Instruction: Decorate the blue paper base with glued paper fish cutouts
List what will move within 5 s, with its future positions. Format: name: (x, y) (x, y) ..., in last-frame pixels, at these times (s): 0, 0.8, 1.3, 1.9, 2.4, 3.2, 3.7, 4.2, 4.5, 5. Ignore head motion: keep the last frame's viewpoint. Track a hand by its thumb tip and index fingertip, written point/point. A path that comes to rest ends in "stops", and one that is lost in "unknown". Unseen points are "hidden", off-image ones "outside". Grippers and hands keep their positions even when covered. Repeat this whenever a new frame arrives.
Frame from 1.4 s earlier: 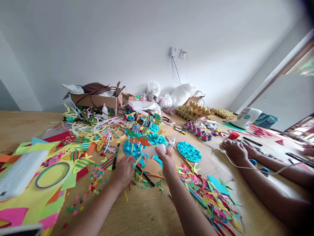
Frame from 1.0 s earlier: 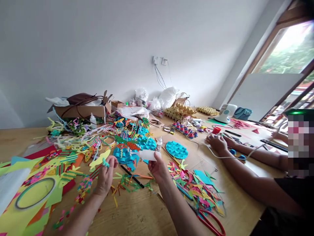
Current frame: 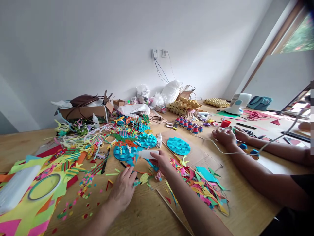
white glue bottle with yellow label: (149, 155) (145, 155) (144, 156) (145, 157) (146, 156) (146, 156) (143, 158) (146, 156) (144, 156) (156, 156)
left hand: (131, 182)/(137, 175) (134, 169)/(137, 165) (135, 168)/(138, 163) (135, 169)/(138, 161) (135, 169)/(137, 163) (135, 168)/(138, 161) (135, 168)/(138, 161) (135, 168)/(137, 162) (135, 168)/(137, 160) (135, 168)/(137, 165)
right hand: (151, 152)/(154, 152) (146, 156)/(147, 151) (148, 155)/(148, 152) (149, 161)/(146, 153) (150, 162)/(146, 154) (151, 161)/(145, 155) (150, 162)/(143, 156) (151, 160)/(145, 155) (149, 160)/(144, 155) (159, 162)/(157, 154)

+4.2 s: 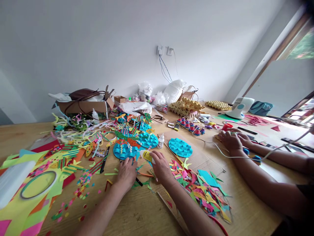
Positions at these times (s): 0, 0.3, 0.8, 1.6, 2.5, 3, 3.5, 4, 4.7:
white glue bottle with yellow label: (148, 157) (146, 157) (158, 158) (147, 157) (147, 157) (150, 156) (146, 158) (152, 156) (170, 149)
right hand: (153, 161)/(147, 155) (151, 161)/(145, 156) (160, 163)/(159, 155) (152, 161)/(147, 155) (152, 162)/(148, 155) (154, 161)/(150, 154) (151, 164)/(146, 157) (155, 161)/(151, 154) (176, 155)/(170, 152)

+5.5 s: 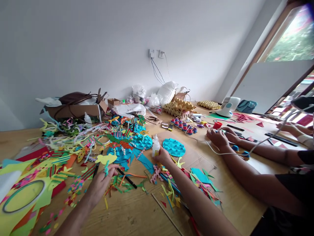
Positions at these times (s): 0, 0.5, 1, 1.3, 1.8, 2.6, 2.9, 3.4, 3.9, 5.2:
yellow dotted paper fish with teal spring: (106, 159) (117, 160) (125, 157) (128, 154) (125, 154) (132, 158) (131, 156) (122, 153) (121, 152) (121, 150)
left hand: (117, 168)/(120, 170) (124, 170)/(126, 174) (120, 179)/(123, 171) (112, 179)/(117, 175) (115, 178)/(114, 177) (116, 175)/(116, 173) (112, 165)/(114, 165) (111, 166)/(117, 165) (116, 167)/(119, 164) (117, 165)/(121, 163)
right hand: (154, 158)/(153, 150) (136, 176)/(135, 178) (118, 174)/(122, 175) (122, 167)/(124, 167) (116, 171)/(118, 170) (119, 166)/(120, 168) (124, 160)/(123, 161) stops

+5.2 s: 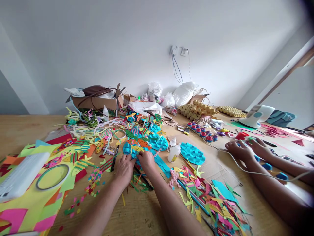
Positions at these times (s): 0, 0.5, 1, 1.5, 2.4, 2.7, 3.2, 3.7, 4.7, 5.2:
right hand: (139, 155)/(137, 158) (139, 156)/(138, 157) (139, 156)/(138, 157) (139, 156)/(138, 157) (139, 156)/(138, 157) (140, 156)/(138, 157) (139, 156)/(138, 155) (143, 159)/(142, 158) (130, 218)/(123, 218) unknown

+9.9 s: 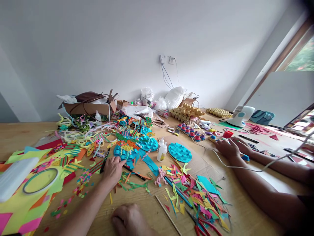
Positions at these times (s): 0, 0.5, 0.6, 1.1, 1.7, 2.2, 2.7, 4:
right hand: (115, 223)/(110, 224) (113, 221)/(111, 224) (113, 220)/(112, 224) (110, 224)/(109, 230) (107, 232)/outside (109, 227)/(113, 232) (108, 231)/(112, 235) outside

